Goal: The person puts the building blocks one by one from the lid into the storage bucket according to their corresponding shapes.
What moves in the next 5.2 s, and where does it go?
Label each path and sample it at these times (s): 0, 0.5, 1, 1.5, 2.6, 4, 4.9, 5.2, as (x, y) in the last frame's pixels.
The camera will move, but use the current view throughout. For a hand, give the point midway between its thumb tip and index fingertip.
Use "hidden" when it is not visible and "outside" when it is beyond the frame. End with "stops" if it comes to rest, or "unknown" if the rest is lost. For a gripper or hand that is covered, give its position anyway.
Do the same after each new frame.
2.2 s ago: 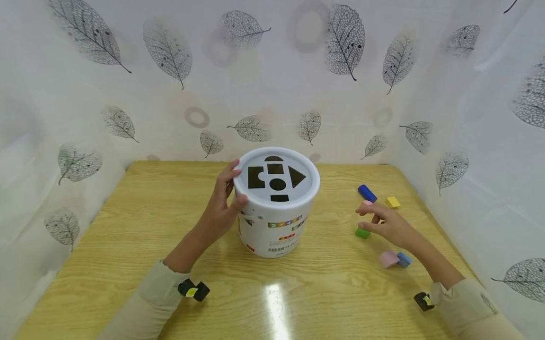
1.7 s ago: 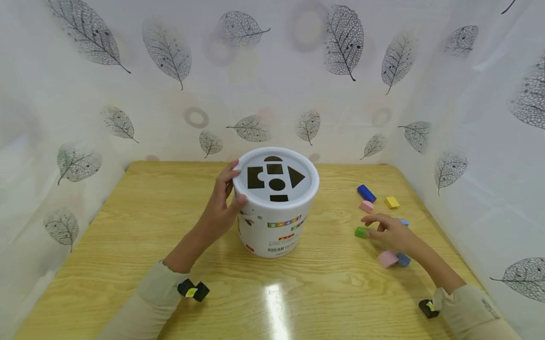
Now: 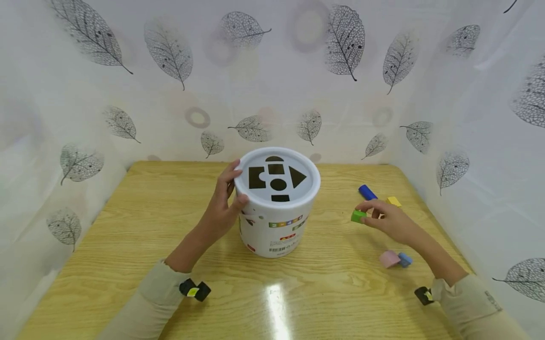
green rectangular block: (359, 216) (356, 195) (341, 177) (308, 180) (282, 194) hidden hidden hidden
right hand: (359, 215) (357, 194) (342, 177) (310, 180) (283, 192) (366, 190) (374, 199) (372, 201)

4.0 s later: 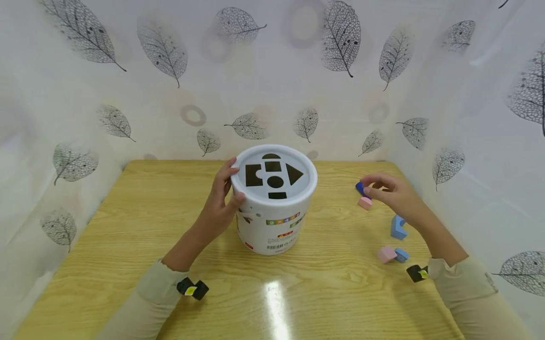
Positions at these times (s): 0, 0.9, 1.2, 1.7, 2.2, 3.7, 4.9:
pink semicircular block: (365, 203) (365, 203) (365, 203) (364, 204) (364, 204) (338, 175) (288, 148)
right hand: (362, 187) (370, 195) (368, 197) (366, 201) (365, 202) (337, 174) (287, 147)

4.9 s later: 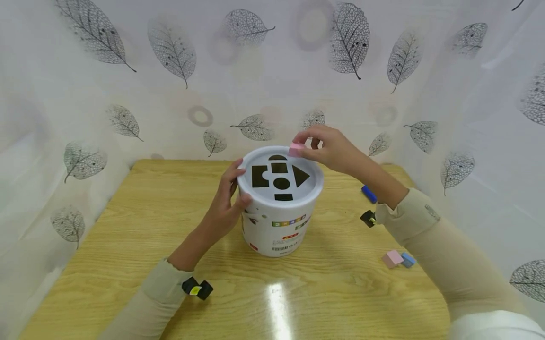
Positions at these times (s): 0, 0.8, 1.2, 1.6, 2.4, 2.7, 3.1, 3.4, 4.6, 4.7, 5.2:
pink semicircular block: (296, 149) (277, 154) hidden hidden hidden hidden hidden hidden hidden hidden hidden
right hand: (294, 149) (274, 153) (277, 152) (307, 149) (358, 168) (360, 172) (360, 175) (363, 178) (366, 185) (366, 186) (369, 180)

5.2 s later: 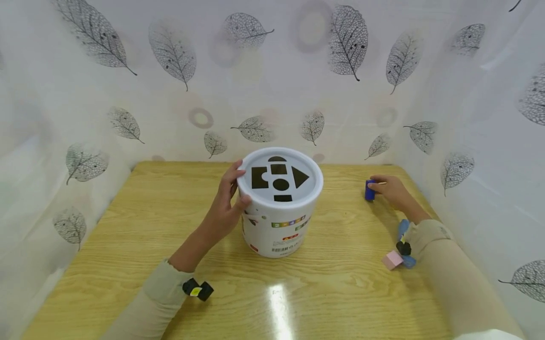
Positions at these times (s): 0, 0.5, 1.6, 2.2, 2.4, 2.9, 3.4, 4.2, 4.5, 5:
dark blue cylinder block: (370, 191) (362, 182) (338, 165) (316, 164) (305, 168) (287, 173) (284, 176) hidden hidden hidden
right hand: (369, 180) (365, 175) (341, 157) (318, 156) (306, 159) (288, 163) (282, 170) (309, 167) (340, 171) (383, 184)

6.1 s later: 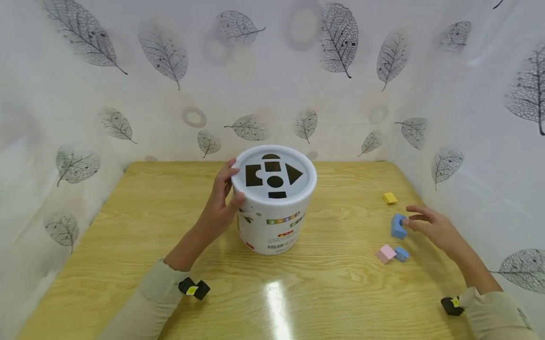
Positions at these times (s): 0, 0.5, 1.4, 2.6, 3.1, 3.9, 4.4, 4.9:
light blue arch block: (398, 227) (398, 227) (398, 226) (361, 199) (342, 179) (284, 166) (257, 167) (253, 170)
right hand: (407, 215) (402, 220) (399, 221) (363, 195) (346, 175) (284, 163) (258, 162) (252, 165)

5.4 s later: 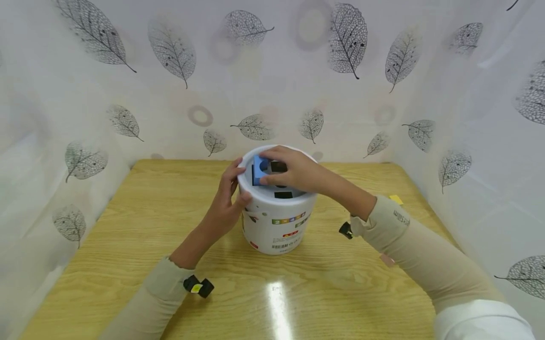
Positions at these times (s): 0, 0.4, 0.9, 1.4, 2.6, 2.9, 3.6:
right hand: (259, 167) (264, 165) (303, 158) (348, 159) (394, 183) (395, 184) (397, 191)

